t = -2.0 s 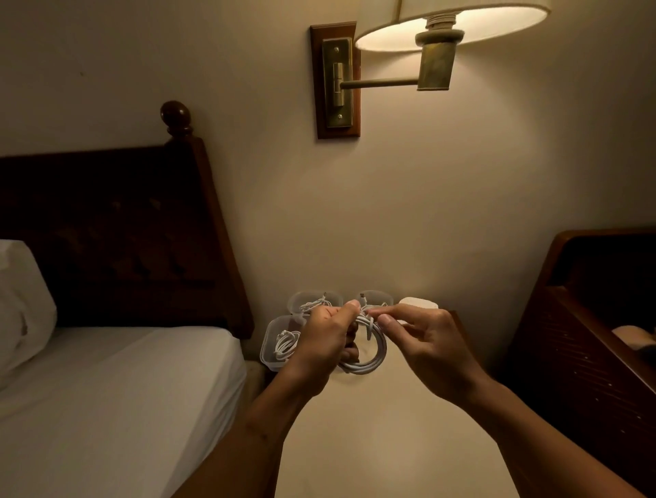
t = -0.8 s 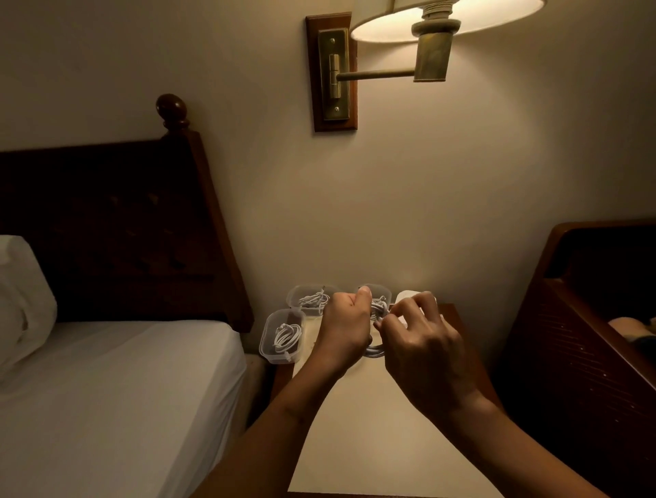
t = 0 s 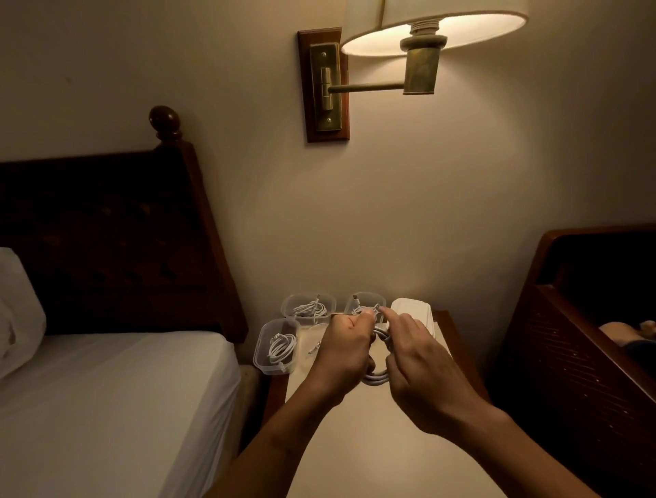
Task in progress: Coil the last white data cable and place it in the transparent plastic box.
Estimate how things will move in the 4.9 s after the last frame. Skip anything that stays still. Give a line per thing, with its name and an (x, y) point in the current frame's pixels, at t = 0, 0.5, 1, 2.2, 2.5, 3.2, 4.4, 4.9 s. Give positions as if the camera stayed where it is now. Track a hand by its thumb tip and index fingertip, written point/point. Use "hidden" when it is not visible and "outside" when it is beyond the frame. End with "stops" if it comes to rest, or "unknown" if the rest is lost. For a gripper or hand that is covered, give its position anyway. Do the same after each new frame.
coiled white data cable: (377, 357) (382, 357) (384, 351) (383, 343) (384, 330) (380, 327) (380, 355) (390, 355)
left hand: (369, 308)/(368, 338) (373, 319)/(388, 345) (342, 351)/(348, 350) (349, 335)/(370, 324) (366, 338)/(384, 338) (354, 345)/(358, 335) (354, 363)/(366, 374) (347, 350)/(356, 349)
right hand: (388, 347)/(374, 308) (386, 333)/(386, 350) (393, 330)/(405, 345) (391, 317)/(395, 347) (398, 303)/(388, 328) (398, 306)/(402, 326) (385, 340)/(383, 343) (403, 347)/(397, 361)

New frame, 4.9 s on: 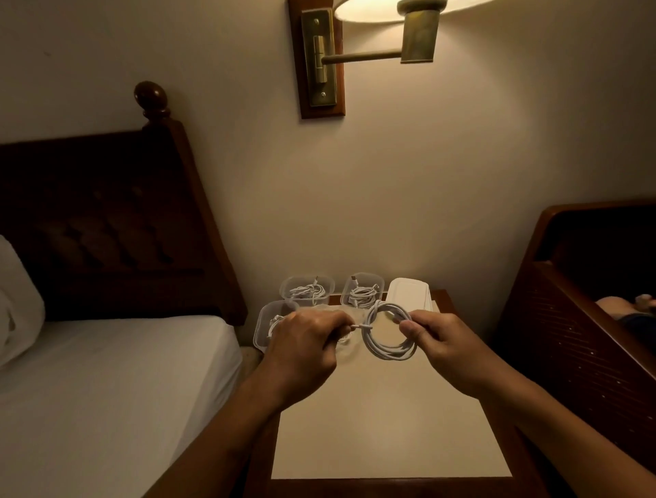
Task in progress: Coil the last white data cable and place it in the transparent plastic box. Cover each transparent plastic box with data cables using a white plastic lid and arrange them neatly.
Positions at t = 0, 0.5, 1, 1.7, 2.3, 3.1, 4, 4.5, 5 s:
coiled white data cable: (388, 332) (385, 340) (340, 340) (281, 311) (275, 331) (277, 333) (289, 335) stops
transparent plastic box: (325, 321) (325, 321) (325, 321) (325, 321) (325, 321) (325, 321) (325, 321) (343, 324) (355, 353)
white plastic lid: (409, 295) (409, 295) (409, 295) (409, 295) (409, 295) (409, 295) (409, 295) (407, 295) (412, 332)
left hand: (346, 328)/(354, 327) (339, 339)/(348, 341) (323, 350)/(336, 354) (307, 382)/(285, 356) (307, 384)/(282, 357) (307, 383)/(282, 354) (301, 394)/(295, 379) (343, 333)/(348, 357) (344, 364)/(344, 381)
right hand: (401, 324)/(395, 338) (397, 328)/(391, 335) (353, 328)/(346, 346) (293, 302)/(294, 315) (284, 323)/(289, 321) (286, 350)/(279, 313) (293, 319)/(298, 307) (387, 298)/(399, 287) (387, 347)/(405, 321)

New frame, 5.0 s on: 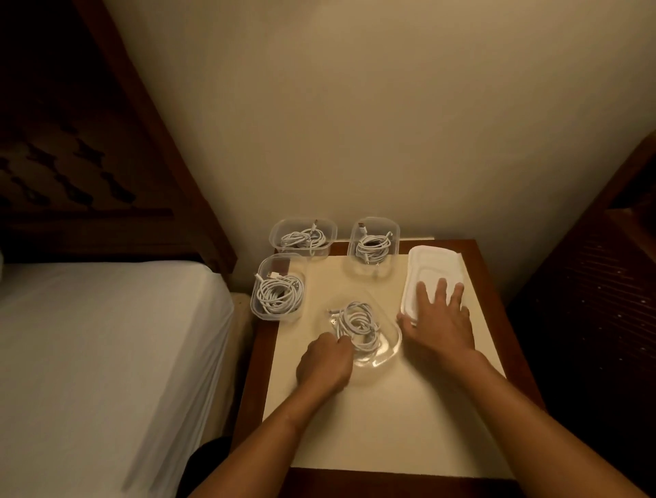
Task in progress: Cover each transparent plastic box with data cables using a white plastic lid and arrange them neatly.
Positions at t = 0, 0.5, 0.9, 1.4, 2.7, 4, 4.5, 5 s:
transparent plastic box: (359, 330) (357, 365) (365, 333) stops
transparent plastic box: (279, 287) (279, 287) (279, 287) (279, 287) (285, 294) (309, 371) (311, 371) (312, 391)
white plastic lid: (432, 294) (424, 317) (355, 339) (354, 363) (364, 319) stops
white plastic lid: (436, 257) (436, 257) (436, 257) (436, 257) (429, 270) (438, 310) (433, 304) (317, 349)
left hand: (345, 336)/(344, 351) (330, 366)/(320, 377) (322, 325)/(328, 340) (321, 360)/(310, 342) (264, 284)/(261, 298) (282, 354)/(276, 364) (285, 353)/(279, 362) (284, 355)/(282, 374)
right hand: (399, 313)/(423, 281) (429, 350)/(429, 340) (381, 332)/(383, 322) (380, 350)/(387, 325) (407, 279)/(416, 263) (423, 330)/(431, 320) (442, 318)/(436, 304) (337, 343)/(345, 334)

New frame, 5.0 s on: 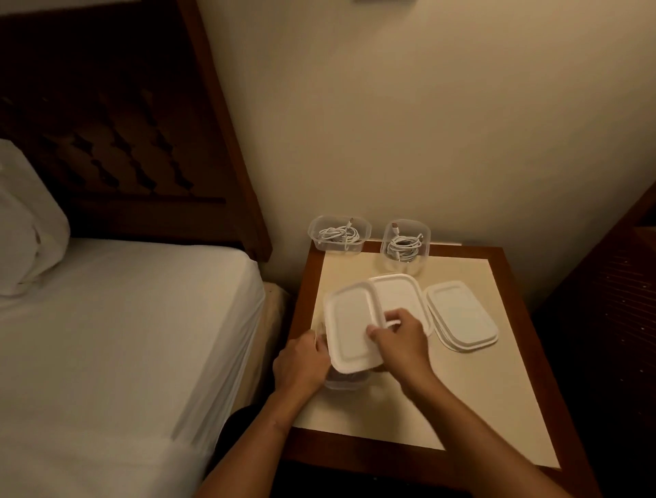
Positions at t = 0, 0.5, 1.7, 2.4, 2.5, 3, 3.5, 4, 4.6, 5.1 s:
transparent plastic box: (345, 367) (345, 359) (342, 356) (343, 348) (340, 337) (337, 300) stops
transparent plastic box: (339, 234) (339, 234) (339, 234) (339, 234) (339, 234) (339, 234) (340, 234) (345, 228) (347, 380) (362, 388)
transparent plastic box: (405, 245) (405, 245) (405, 245) (405, 245) (405, 245) (405, 245) (405, 243) (423, 229) (435, 383) (442, 390)
white plastic lid: (356, 327) (345, 345) (342, 343) (344, 339) (340, 329) (337, 293) stops
left hand: (321, 333)/(319, 349) (312, 325)/(322, 344) (342, 343)/(322, 305) (366, 356)/(346, 318) (362, 348)/(343, 307) (322, 239)/(321, 241) (313, 244)/(313, 247) (302, 228)/(304, 240) (300, 372)/(304, 384) (342, 343)/(339, 342)
right hand: (373, 323)/(381, 317) (352, 348)/(373, 339) (350, 351)/(358, 312) (381, 305)/(384, 279) (382, 303)/(391, 279) (405, 259)/(411, 255) (424, 260)/(427, 255) (450, 246)/(443, 245) (472, 399)/(465, 395) (479, 317)/(491, 313)

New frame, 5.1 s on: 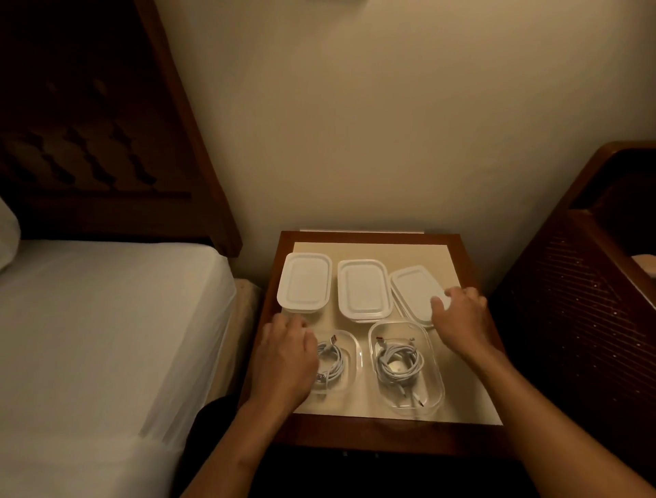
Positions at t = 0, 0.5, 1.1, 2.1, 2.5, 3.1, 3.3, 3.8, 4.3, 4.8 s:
transparent plastic box: (405, 366) (405, 365) (406, 375) (406, 375) (406, 375) (406, 375) (406, 375) (414, 377) (418, 391) (416, 397)
white plastic lid: (420, 294) (420, 295) (381, 304) (399, 369) (395, 373) (399, 385) (403, 381) (443, 360) (411, 380) (410, 387)
left hand: (308, 325)/(306, 326) (372, 333)/(366, 340) (354, 281)/(369, 312) (361, 357)/(354, 339) (363, 374)/(354, 362) (368, 336)/(367, 346) (365, 329)/(379, 333) (395, 330)/(389, 333) (383, 335)/(384, 343) (384, 334)/(388, 345)
right hand: (436, 295)/(448, 292) (411, 301)/(446, 285) (403, 302)/(401, 294) (424, 364)/(425, 339) (416, 376)/(426, 334) (416, 359)/(414, 329) (431, 354)/(425, 329) (473, 341)/(469, 320) (436, 358)/(427, 325) (429, 369)/(415, 330)

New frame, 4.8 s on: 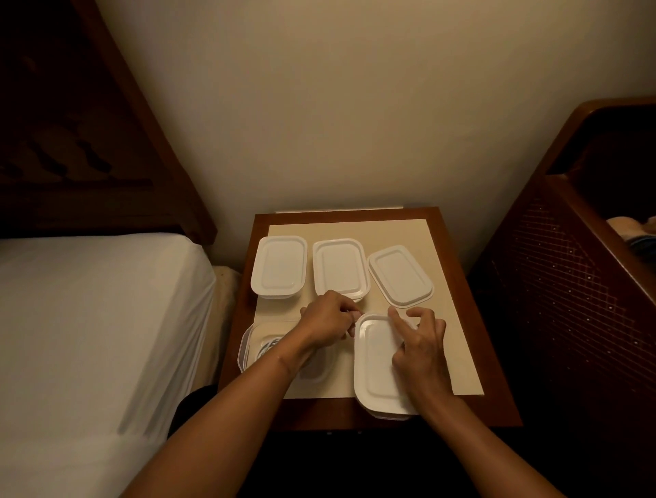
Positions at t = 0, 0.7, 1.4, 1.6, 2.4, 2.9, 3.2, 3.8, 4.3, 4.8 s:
transparent plastic box: (279, 351) (279, 351) (279, 351) (279, 351) (277, 353) (255, 361) (263, 370) (267, 357) (258, 358) (332, 233)
transparent plastic box: (388, 378) (389, 363) stops
white plastic lid: (388, 365) (388, 363) (388, 357) (391, 351) stops
white plastic lid: (401, 275) (401, 275) (401, 275) (397, 274) (369, 231) (281, 335) (284, 350) (286, 347) (281, 347) (356, 231)
left hand: (360, 314)/(365, 325) (371, 355)/(366, 327) (365, 327)/(360, 313) (295, 305)/(296, 294) (253, 309)/(259, 327) (244, 309)/(251, 330) (248, 326)/(250, 333) (254, 324)/(254, 337) (254, 312)/(263, 333) (279, 269)/(282, 257)
right hand: (407, 346)/(392, 308) (396, 332)/(398, 305) (407, 294)/(399, 290) (394, 280)/(420, 267) (384, 239)/(388, 231) (298, 372)/(284, 357) (286, 389)/(285, 382) (272, 374)/(285, 315) (284, 381)/(285, 313) (340, 253)/(367, 225)

